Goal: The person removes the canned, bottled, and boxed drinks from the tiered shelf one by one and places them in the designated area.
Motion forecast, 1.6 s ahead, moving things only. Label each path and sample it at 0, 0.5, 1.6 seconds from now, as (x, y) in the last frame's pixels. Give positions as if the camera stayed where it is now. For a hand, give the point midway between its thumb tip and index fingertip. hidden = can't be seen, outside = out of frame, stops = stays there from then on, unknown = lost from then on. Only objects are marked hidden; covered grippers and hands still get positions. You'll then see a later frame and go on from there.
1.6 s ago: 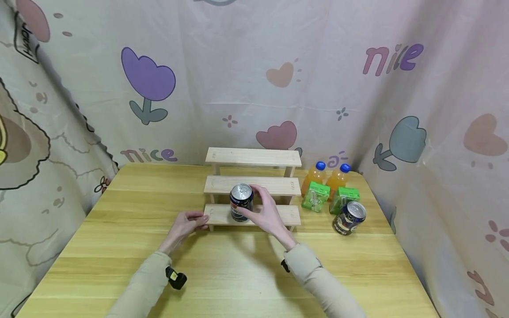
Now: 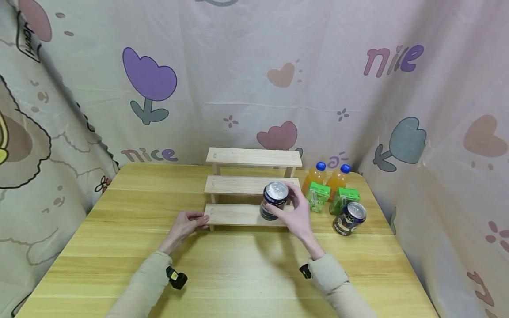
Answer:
dark drink can: (274, 200) (309, 200) (319, 214)
right hand: (269, 195) (307, 196) (318, 211)

